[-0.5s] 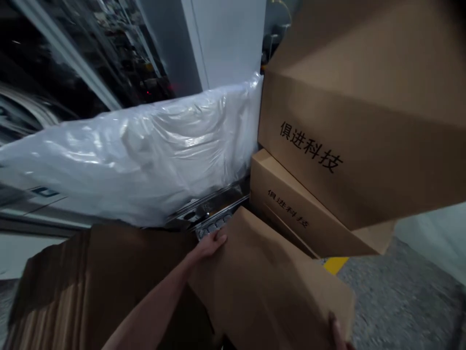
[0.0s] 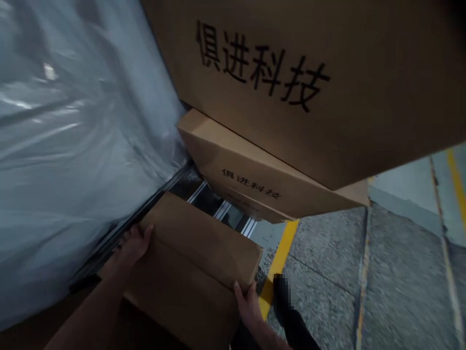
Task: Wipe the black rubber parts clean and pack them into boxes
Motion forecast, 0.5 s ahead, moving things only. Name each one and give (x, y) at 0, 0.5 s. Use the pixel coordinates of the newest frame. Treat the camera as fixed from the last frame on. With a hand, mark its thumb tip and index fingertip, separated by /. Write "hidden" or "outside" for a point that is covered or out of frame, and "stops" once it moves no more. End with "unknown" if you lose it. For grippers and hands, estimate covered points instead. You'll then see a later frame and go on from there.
left hand: (151, 228)/(137, 228) (164, 284)/(125, 295)

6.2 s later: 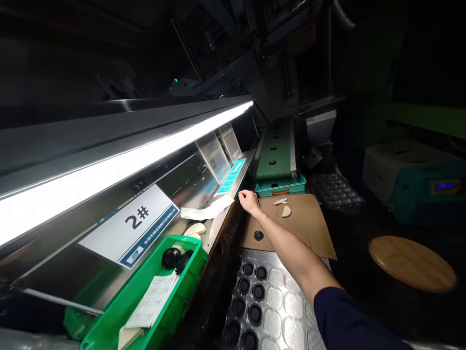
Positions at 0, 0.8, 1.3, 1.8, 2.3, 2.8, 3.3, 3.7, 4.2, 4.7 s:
white label backing strip: (208, 210) (209, 212) (209, 212) (266, 276) hidden hidden hidden hidden hidden hidden
right hand: (241, 194)/(240, 196) (233, 188)/(242, 187) (227, 199)/(236, 202) (280, 275)/(293, 281) unknown

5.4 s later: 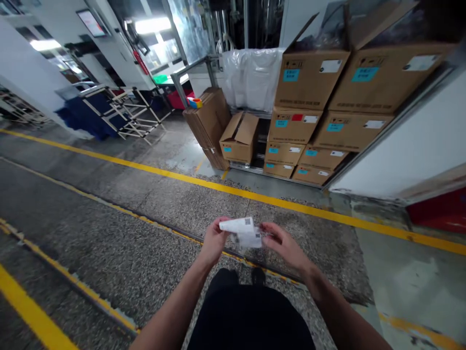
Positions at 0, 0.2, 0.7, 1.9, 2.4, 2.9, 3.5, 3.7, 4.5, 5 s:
white label backing strip: (242, 232) (245, 214) (231, 168) (215, 138) (222, 136) (235, 144) (243, 147) (240, 147) (233, 150) (227, 154)
left hand: (236, 228)/(233, 223) (241, 214)/(241, 215) (219, 162)/(223, 159) (205, 123)/(203, 125) (212, 119)/(208, 121) (227, 135)/(222, 126) (248, 138)/(243, 145) (245, 139)/(242, 145) (239, 146)/(238, 150) (236, 152)/(238, 153)
right hand: (263, 238)/(260, 227) (259, 206)/(252, 207) (239, 162)/(242, 160) (226, 149)/(226, 153) (234, 147)/(234, 152) (243, 146)/(241, 147) (252, 139)/(251, 141) (249, 140)/(248, 142) (246, 138)/(245, 140) (252, 139)/(251, 138)

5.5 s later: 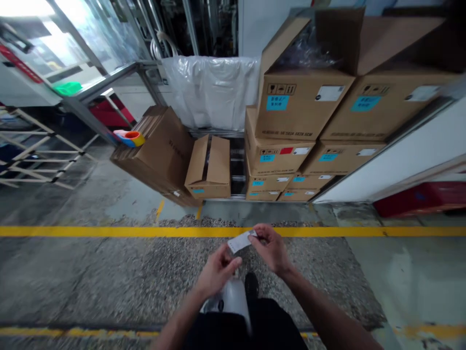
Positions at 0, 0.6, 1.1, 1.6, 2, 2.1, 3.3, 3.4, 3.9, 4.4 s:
white label backing strip: (229, 299) (208, 251) (197, 224) (213, 215) (216, 201) (217, 200) (217, 201) (217, 200) (214, 208) (215, 220)
small white sticker label: (242, 241) (205, 203) (210, 207) (218, 202) (220, 190) (222, 188) (220, 188) (221, 187) (218, 189) hidden
right hand: (252, 237)/(253, 231) (212, 206)/(215, 197) (219, 213)/(219, 217) (222, 202)/(223, 205) (224, 191)/(224, 191) (224, 190)/(225, 191) (224, 189)/(225, 191) (224, 189)/(227, 192) (218, 190)/(218, 193) (218, 191)/(217, 189)

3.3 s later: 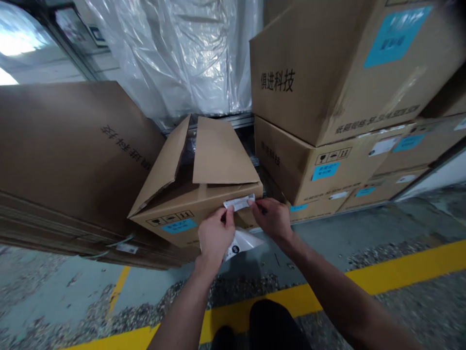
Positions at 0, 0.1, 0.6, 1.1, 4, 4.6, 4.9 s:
white label backing strip: (239, 243) (239, 239) (233, 267) (248, 311) hidden hidden hidden
left hand: (232, 207)/(230, 213) (234, 206)/(230, 213) (227, 231)/(221, 241) (250, 265)/(244, 274) unknown
right hand: (251, 202)/(254, 209) (252, 201)/(258, 209) (236, 207)/(239, 216) (237, 211)/(233, 207) unknown

